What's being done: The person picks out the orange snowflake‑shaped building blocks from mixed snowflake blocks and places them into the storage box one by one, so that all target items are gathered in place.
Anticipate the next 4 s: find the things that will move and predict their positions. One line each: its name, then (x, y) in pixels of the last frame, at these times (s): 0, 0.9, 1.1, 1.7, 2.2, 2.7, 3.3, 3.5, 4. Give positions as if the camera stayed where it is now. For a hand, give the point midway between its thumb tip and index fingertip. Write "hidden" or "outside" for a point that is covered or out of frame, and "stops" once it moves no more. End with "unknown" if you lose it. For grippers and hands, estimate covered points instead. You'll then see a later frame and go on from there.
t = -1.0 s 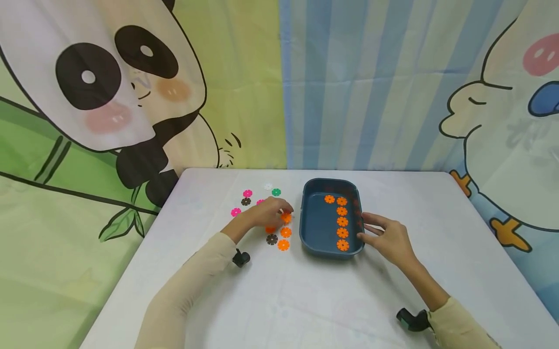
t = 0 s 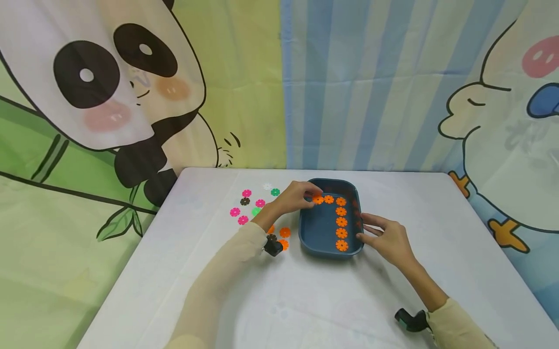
orange snowflake block: (318, 200) (328, 210) stops
orange snowflake block: (272, 230) (272, 230) (272, 230) (272, 230) (272, 230) (272, 230) (270, 228) (269, 228) (281, 212)
left hand: (317, 199) (328, 210) (330, 209) (331, 202) (289, 198) (266, 226) (270, 230) (270, 228) (281, 212)

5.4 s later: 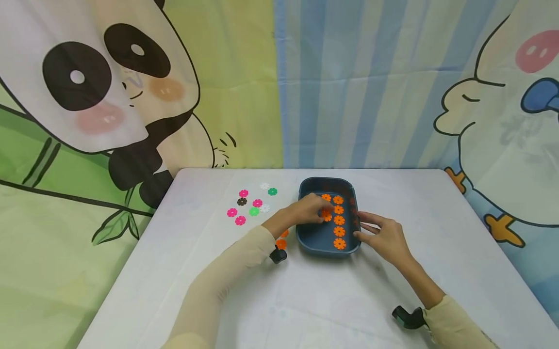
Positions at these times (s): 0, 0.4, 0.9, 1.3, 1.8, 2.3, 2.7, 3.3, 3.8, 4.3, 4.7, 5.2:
orange snowflake block: (285, 234) (285, 234) (285, 234) (285, 234) (285, 234) (285, 234) (283, 232) (282, 232) (285, 222) (296, 212) (315, 216) (327, 224)
left hand: (328, 217) (326, 219) (329, 220) (329, 216) (291, 196) (282, 227) (283, 232) (282, 231) (284, 220) (295, 210) (316, 215) (329, 223)

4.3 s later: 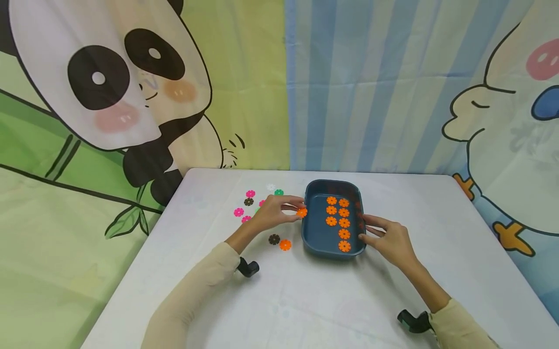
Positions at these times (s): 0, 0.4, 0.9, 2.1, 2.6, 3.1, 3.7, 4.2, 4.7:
orange snowflake block: (301, 212) (321, 217) (332, 226) (332, 233) stops
orange snowflake block: (285, 244) (285, 244) (285, 244) (285, 244) (285, 244) (285, 244) (285, 243) (286, 239) (299, 228)
left hand: (301, 211) (321, 216) (335, 225) (332, 219) (290, 217) (288, 246) (288, 245) (289, 239) (299, 230)

